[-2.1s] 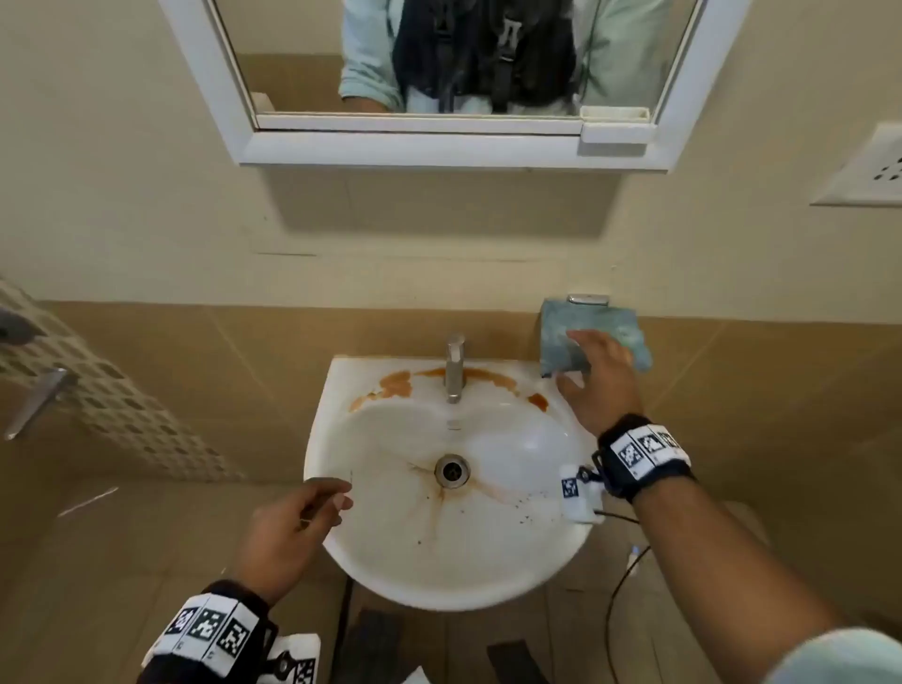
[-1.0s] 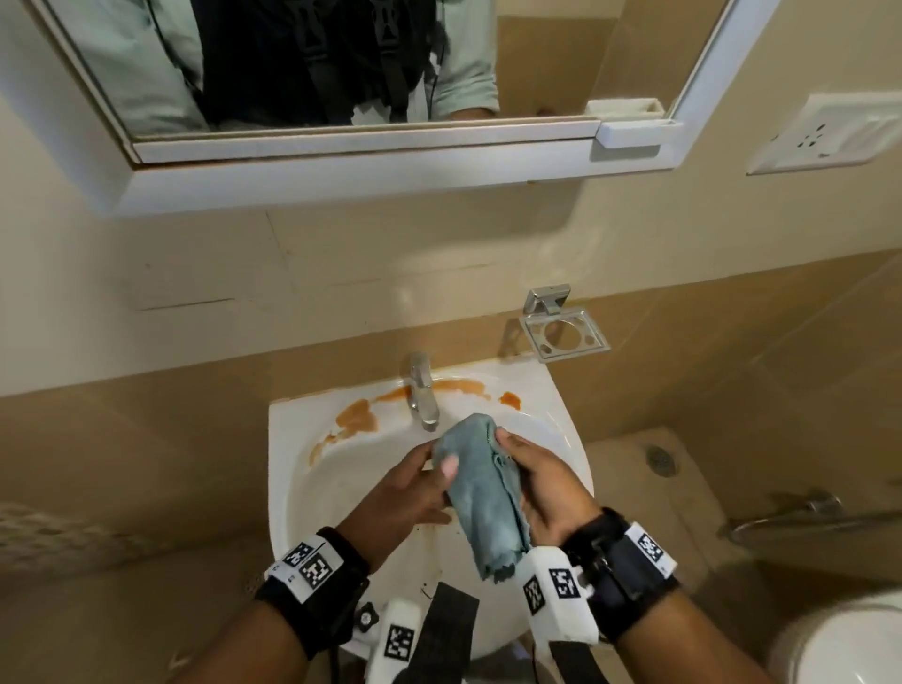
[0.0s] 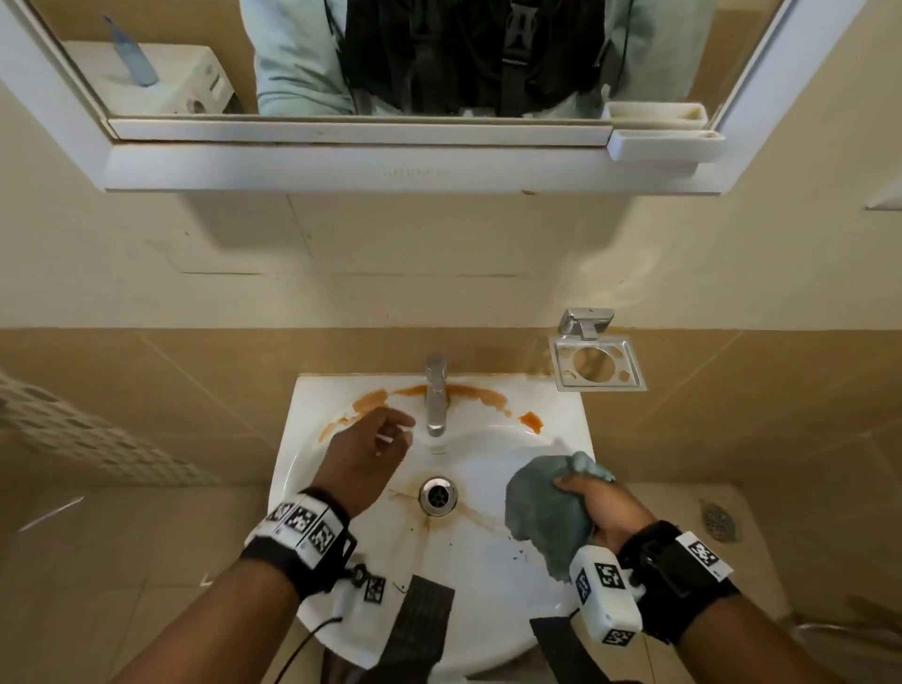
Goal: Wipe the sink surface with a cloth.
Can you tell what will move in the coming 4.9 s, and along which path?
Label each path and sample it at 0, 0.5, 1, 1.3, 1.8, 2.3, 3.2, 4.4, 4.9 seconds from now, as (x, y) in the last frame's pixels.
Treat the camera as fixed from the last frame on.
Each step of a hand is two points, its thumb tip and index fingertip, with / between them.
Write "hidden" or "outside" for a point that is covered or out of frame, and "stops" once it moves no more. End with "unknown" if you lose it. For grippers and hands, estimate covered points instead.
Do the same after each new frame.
blue-grey cloth: (550, 508) (552, 519) (556, 529) (554, 536) (564, 544) (526, 529) (584, 472) (575, 504) (451, 621)
left hand: (406, 436)/(412, 426) (439, 388)/(447, 380) (451, 381)/(452, 377) (451, 383)/(453, 375) (415, 401)/(452, 413) (328, 378)/(347, 383) (422, 424)/(441, 378) (412, 510)/(428, 479) (313, 548)/(344, 518)
right hand: (552, 479)/(548, 477) (556, 496)/(550, 490) (565, 505)/(556, 500) (562, 512)/(555, 507) (570, 516)/(565, 508) (530, 500)/(522, 493) (582, 462)/(580, 467) (574, 549)/(560, 506) (397, 635)/(405, 607)

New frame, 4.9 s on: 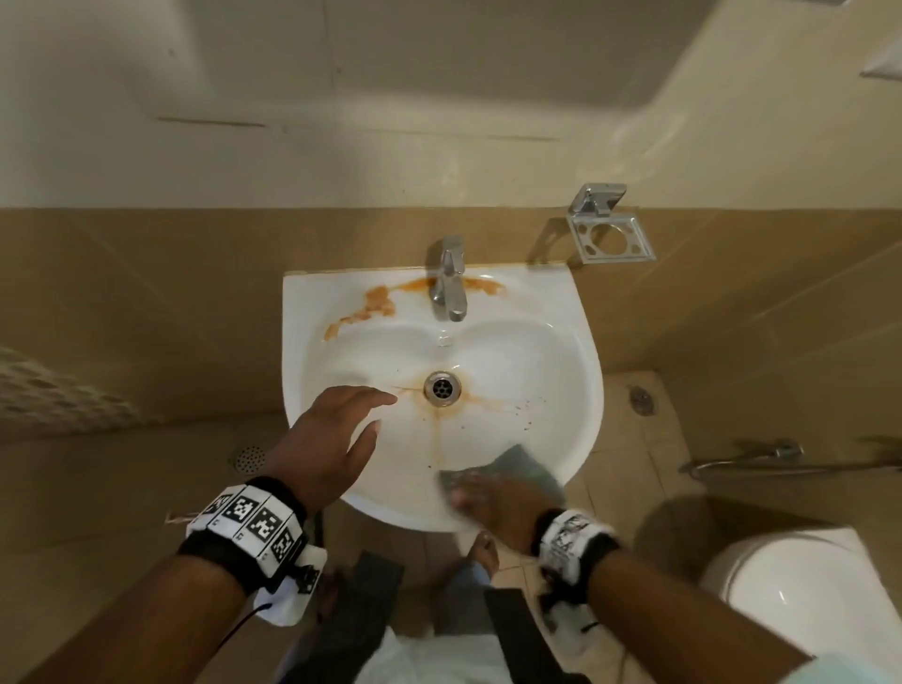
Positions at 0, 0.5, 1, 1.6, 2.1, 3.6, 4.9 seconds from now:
blue-grey cloth: (502, 475) (417, 499) (472, 501) (310, 387) (560, 414) (397, 313) (304, 408)
left hand: (376, 424)/(393, 399) (303, 452)/(339, 416) (268, 451)/(301, 414) (210, 479)/(242, 432) (281, 451)/(315, 418) (254, 441)/(284, 414) (176, 458)/(213, 423)
right hand: (457, 494)/(450, 476) (365, 504)/(373, 469) (445, 536)/(434, 489) (294, 398)/(333, 373) (533, 425)/(538, 406) (420, 300)/(397, 293) (251, 475)/(268, 429)

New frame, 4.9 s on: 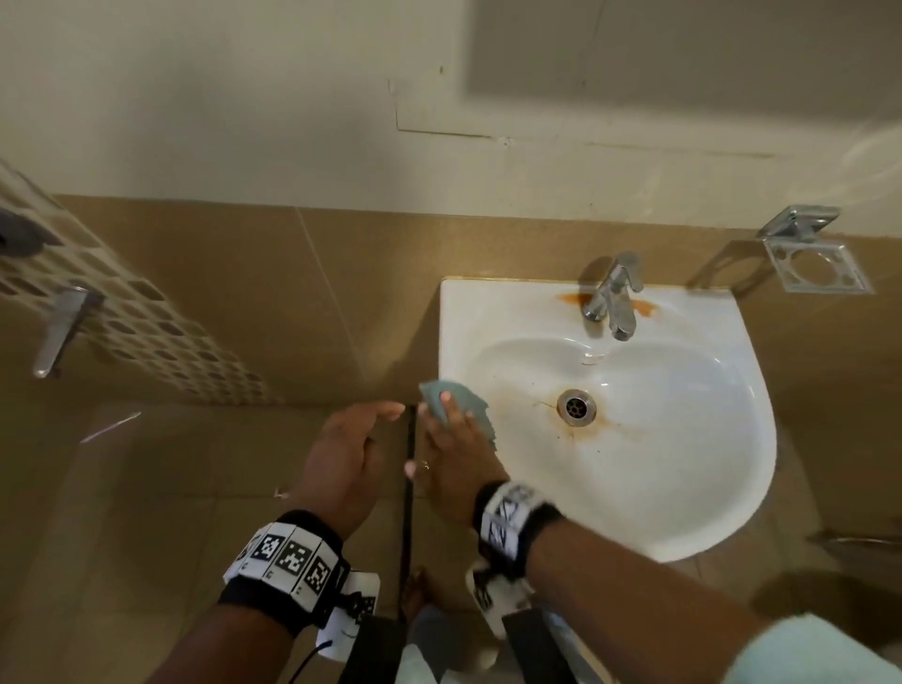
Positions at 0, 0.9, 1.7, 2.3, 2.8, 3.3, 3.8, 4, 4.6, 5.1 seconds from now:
blue-grey cloth: (458, 409) (538, 514) (576, 526) (504, 477) (471, 423) (480, 329) (475, 395) (476, 309) (463, 441) (563, 547)
left hand: (371, 440)/(400, 412) (464, 392)/(434, 404) (463, 399)/(442, 410) (472, 396)/(446, 429) (479, 477)/(496, 472) (505, 388)/(496, 343) (522, 434)/(475, 387) (491, 331)/(459, 302) (485, 445)/(468, 436) (546, 513)/(570, 544)
right hand: (410, 466)/(421, 424) (555, 554)/(537, 487) (575, 556)/(559, 508) (487, 506)/(492, 448) (664, 545)/(663, 504) (699, 533)/(719, 495) (697, 538)/(731, 499) (706, 544)/(731, 497) (742, 558)/(728, 505) (668, 562)/(632, 509)

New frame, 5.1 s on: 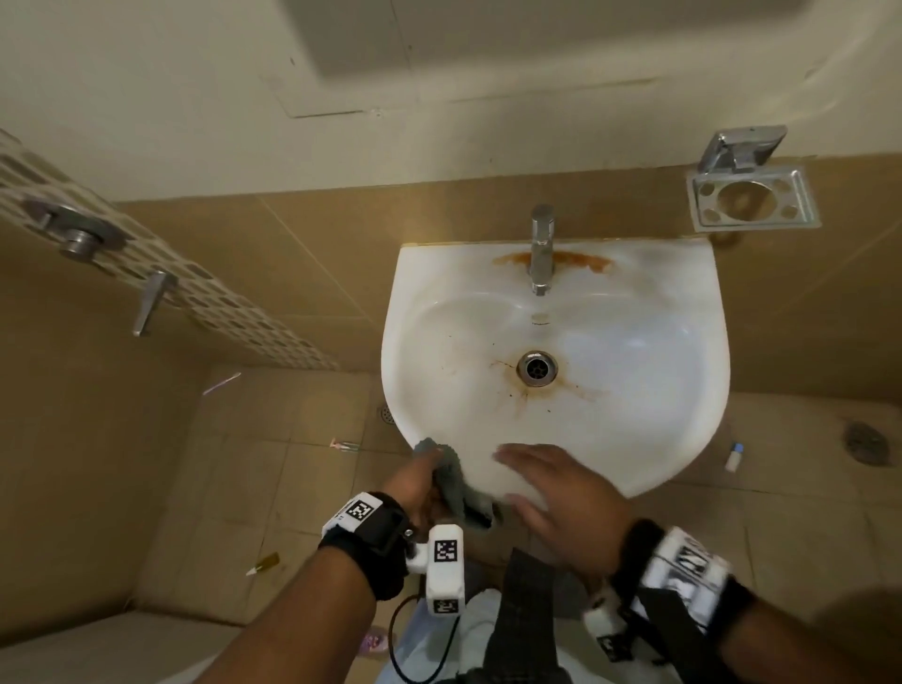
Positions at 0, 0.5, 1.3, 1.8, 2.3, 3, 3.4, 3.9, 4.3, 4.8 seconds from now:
blue-grey cloth: (455, 484) (447, 478) (571, 460) (675, 345) (660, 252) (569, 245) (578, 254) (569, 243) (572, 255) (564, 247)
left hand: (444, 452)/(464, 482) (414, 427)/(435, 463) (422, 437)/(405, 459) (426, 451)/(394, 411) (422, 440)/(383, 351) stops
right hand: (507, 496)/(492, 448) (476, 518)/(452, 465) (603, 466)/(595, 447) (703, 356)/(700, 324) (677, 255)/(685, 261) (569, 246)/(571, 246) (595, 263)/(581, 250) (574, 274)/(567, 261) (585, 274)/(571, 259) (571, 264)/(561, 260)

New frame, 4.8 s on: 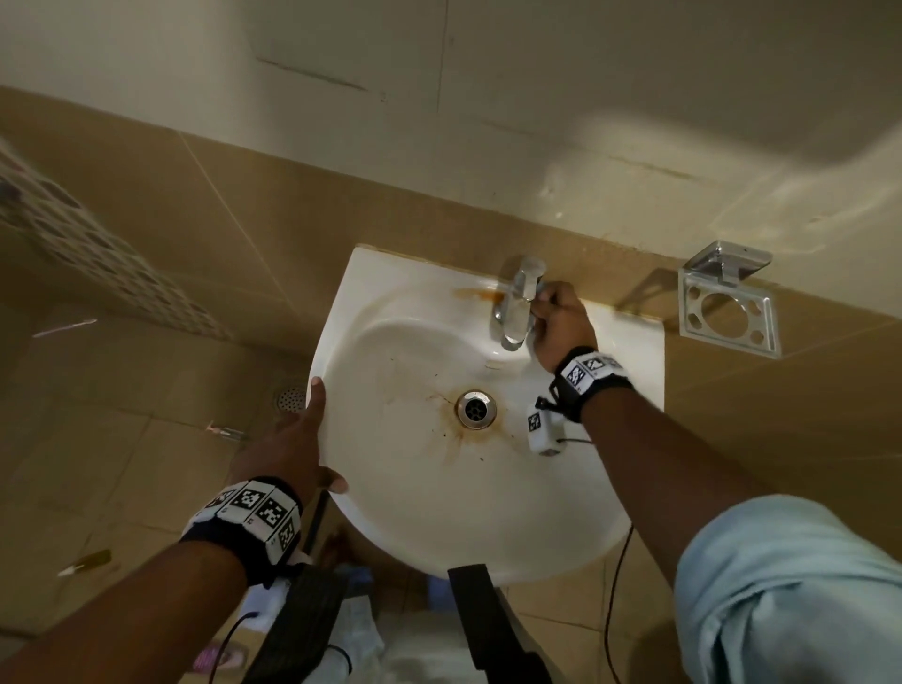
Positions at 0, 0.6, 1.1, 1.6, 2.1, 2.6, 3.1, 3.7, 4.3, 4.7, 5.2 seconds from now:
blue-grey cloth: (537, 299) (402, 361) (465, 278) (452, 296) (459, 272) (442, 356) (581, 312) (476, 408) (361, 379) (371, 354) (539, 506)
left hand: (342, 486)/(314, 373) (347, 485)/(311, 372) (347, 484)/(312, 375) (347, 484)/(312, 374) (347, 483)/(313, 373) (345, 482)/(313, 374) (346, 483)/(312, 372) (344, 486)/(314, 370) (335, 469)/(319, 374) stops
right hand: (540, 318)/(530, 310) (421, 357)/(413, 328) (444, 307)/(464, 299) (427, 319)/(445, 312) (428, 305)/(435, 297) (444, 379)/(444, 354) (581, 330)/(599, 318) (490, 408)/(482, 408) (348, 398)/(362, 406) (333, 346)/(376, 350) (527, 529)/(523, 493)

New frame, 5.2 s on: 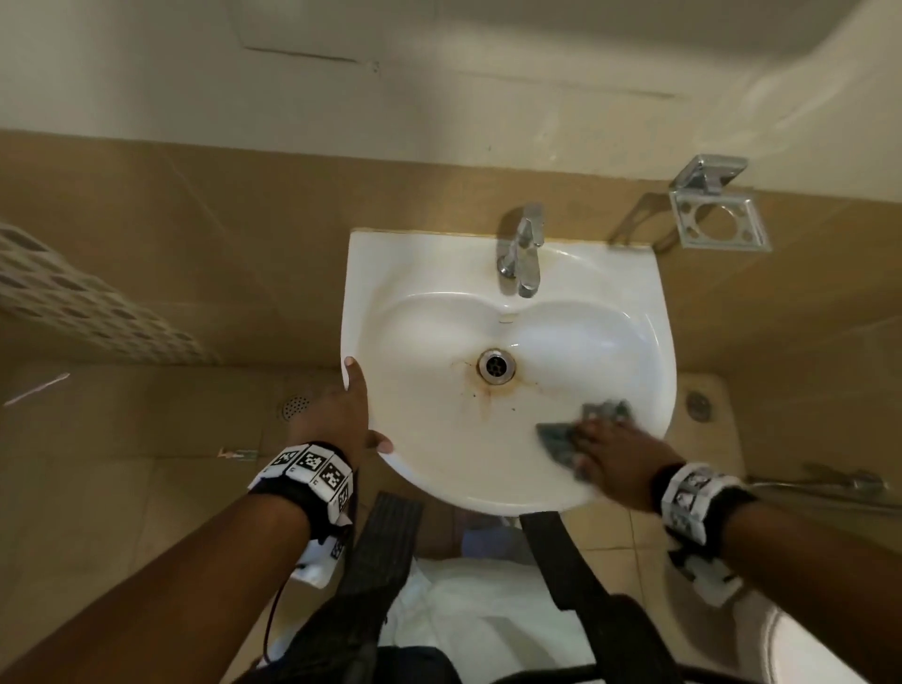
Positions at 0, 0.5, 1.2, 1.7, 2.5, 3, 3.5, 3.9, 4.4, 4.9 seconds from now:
blue-grey cloth: (581, 433) (402, 431) (444, 402) (528, 383) (516, 347) (455, 397) (484, 395) (479, 364) (461, 446) (535, 434)
right hand: (576, 454)/(562, 427) (411, 465)/(394, 428) (423, 443)/(429, 384) (531, 411)/(541, 390) (519, 363)/(518, 367) (417, 420)/(429, 423) (462, 432)/(472, 403) (441, 410)/(451, 377) (456, 449)/(453, 430) (525, 455)/(525, 440)

